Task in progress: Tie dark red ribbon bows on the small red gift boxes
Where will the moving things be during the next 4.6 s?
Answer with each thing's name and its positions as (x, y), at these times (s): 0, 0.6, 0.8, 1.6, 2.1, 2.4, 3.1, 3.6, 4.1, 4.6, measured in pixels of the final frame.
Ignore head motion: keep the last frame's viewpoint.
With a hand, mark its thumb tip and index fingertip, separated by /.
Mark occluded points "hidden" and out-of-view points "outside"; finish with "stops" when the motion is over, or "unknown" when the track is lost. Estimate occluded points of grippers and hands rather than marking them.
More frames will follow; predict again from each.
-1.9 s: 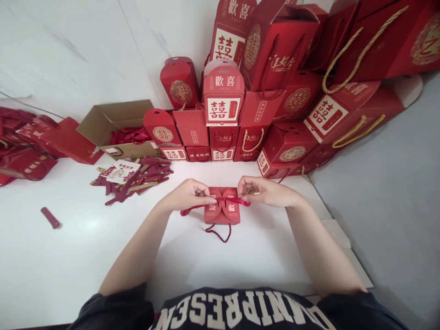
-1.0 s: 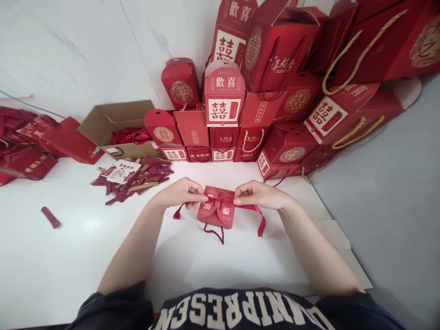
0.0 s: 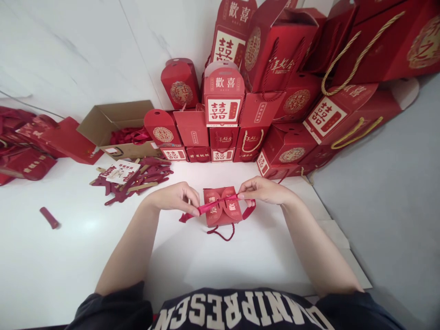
left hand: (199, 217)/(199, 218) (224, 202)/(224, 200) (221, 204)/(225, 195) (221, 203)/(219, 199) (219, 204)/(208, 199) (218, 200)/(208, 198) (218, 197)/(210, 198) (219, 197)/(211, 197) (213, 202)/(221, 198) (212, 200)/(217, 202)
right hand: (238, 197)/(239, 201) (237, 199)/(240, 203) (241, 198)/(243, 203) (223, 200)/(223, 192) (221, 205)/(220, 199) (224, 198)/(221, 204) (220, 199)/(221, 199) (225, 200)/(222, 205) (224, 201)/(220, 205) (222, 199)/(220, 198)

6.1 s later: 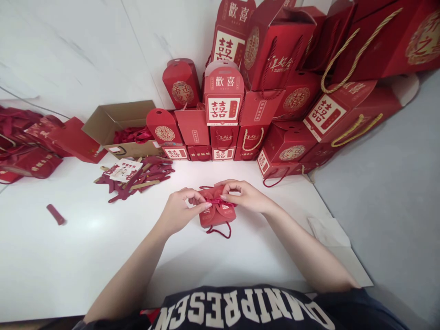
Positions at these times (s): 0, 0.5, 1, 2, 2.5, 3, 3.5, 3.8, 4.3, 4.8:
left hand: (208, 204)/(204, 205) (198, 200)/(196, 200) (195, 206)/(205, 220) (195, 206)/(204, 203) (196, 205)/(206, 200) (206, 196)/(198, 205) (208, 196)/(198, 204) (208, 196)/(197, 204) (205, 197)/(196, 208) (215, 197)/(195, 202)
right hand: (222, 197)/(225, 201) (230, 195)/(233, 198) (225, 192)/(220, 188) (224, 196)/(225, 200) (223, 195)/(223, 200) (222, 191)/(222, 200) (224, 190)/(223, 200) (228, 189)/(224, 198) (233, 182)/(227, 184) (237, 199)/(241, 195)

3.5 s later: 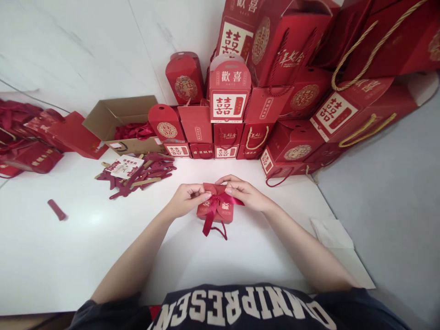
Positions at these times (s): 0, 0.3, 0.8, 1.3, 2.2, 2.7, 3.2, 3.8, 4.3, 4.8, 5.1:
left hand: (211, 195)/(200, 202) (210, 195)/(199, 203) (208, 196)/(198, 207) (218, 196)/(197, 201) (226, 206)/(210, 206) (227, 208)/(209, 200) (219, 207)/(210, 204) (215, 194)/(197, 198) (216, 195)/(199, 201) (215, 191)/(200, 198) (219, 194)/(205, 199)
right hand: (227, 189)/(226, 199) (231, 188)/(227, 197) (236, 181)/(230, 183) (241, 198)/(244, 194) (242, 202)/(241, 200) (228, 196)/(235, 204) (228, 197)/(236, 203) (234, 189)/(233, 189) (236, 207)/(242, 219) (237, 210)/(245, 223) (237, 211)/(241, 222)

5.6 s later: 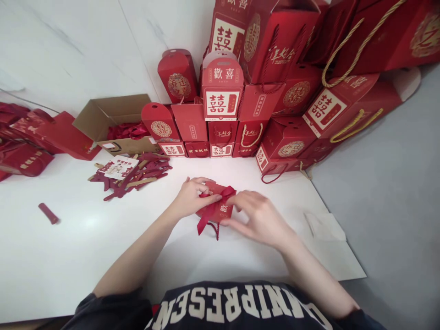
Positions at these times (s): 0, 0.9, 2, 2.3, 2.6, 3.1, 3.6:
small red gift box with cord handles: (217, 204) (214, 206) (213, 201) (212, 204) (209, 206) (208, 209) (210, 211)
dark red satin ribbon: (221, 199) (219, 199) (215, 194) (214, 194) (211, 190) (212, 193) (213, 195)
left hand: (221, 196)/(207, 204) (221, 203)/(207, 204) (207, 193)/(198, 202) (200, 197)/(198, 197) (212, 192)/(208, 181) (213, 200)/(209, 193) (221, 210)/(199, 176)
right hand: (225, 219)/(228, 207) (231, 201)/(225, 198) (227, 205)/(224, 190) (227, 206)/(223, 190) (221, 206)/(218, 188) (223, 200)/(217, 188) (239, 196)/(232, 190)

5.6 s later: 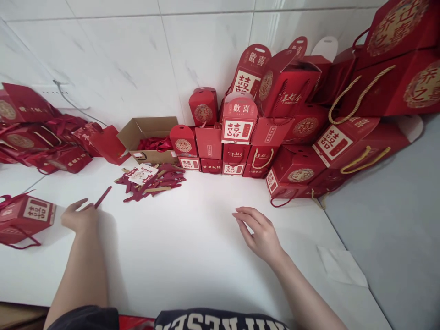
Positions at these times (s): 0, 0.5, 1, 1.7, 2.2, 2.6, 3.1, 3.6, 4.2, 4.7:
dark red satin ribbon: hidden hidden hidden (229, 202) (256, 210) (278, 229) (279, 217) (284, 217) (218, 186) (237, 210)
small red gift box with gold emblem: (298, 166) (298, 166) (298, 166) (298, 166) (298, 166) (298, 166) (291, 165) (252, 185) (227, 200) (229, 201)
right hand: (242, 222)/(233, 216) (239, 223)/(230, 218) (235, 223)/(227, 218) (248, 171)/(238, 169) (297, 156)/(288, 156) (385, 156)/(361, 154) (311, 159)/(303, 161) (267, 184)/(264, 193) (237, 208)/(230, 211) (234, 208)/(240, 218)

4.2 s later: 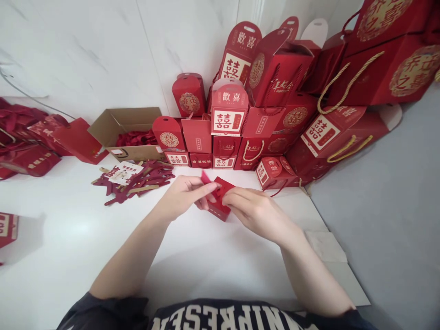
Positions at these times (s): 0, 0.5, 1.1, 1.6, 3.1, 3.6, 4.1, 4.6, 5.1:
dark red satin ribbon: (209, 183) (231, 208) (265, 218) (270, 223) (227, 178) (223, 191) (217, 189) (214, 186) (212, 185)
left hand: (217, 186)/(216, 195) (217, 199)/(224, 190) (217, 202)/(220, 203) (220, 201)/(227, 203) (213, 189)/(216, 179) (205, 188)/(213, 181) (212, 186)/(211, 195) (210, 183)/(209, 188) (160, 159)/(159, 163)
right hand: (231, 205)/(223, 209) (228, 206)/(235, 215) (242, 189)/(250, 204) (243, 191)/(250, 203) (233, 184)/(228, 185) (229, 193)/(221, 196) (225, 193)/(216, 198) (227, 190)/(219, 191) (246, 192)/(247, 205)

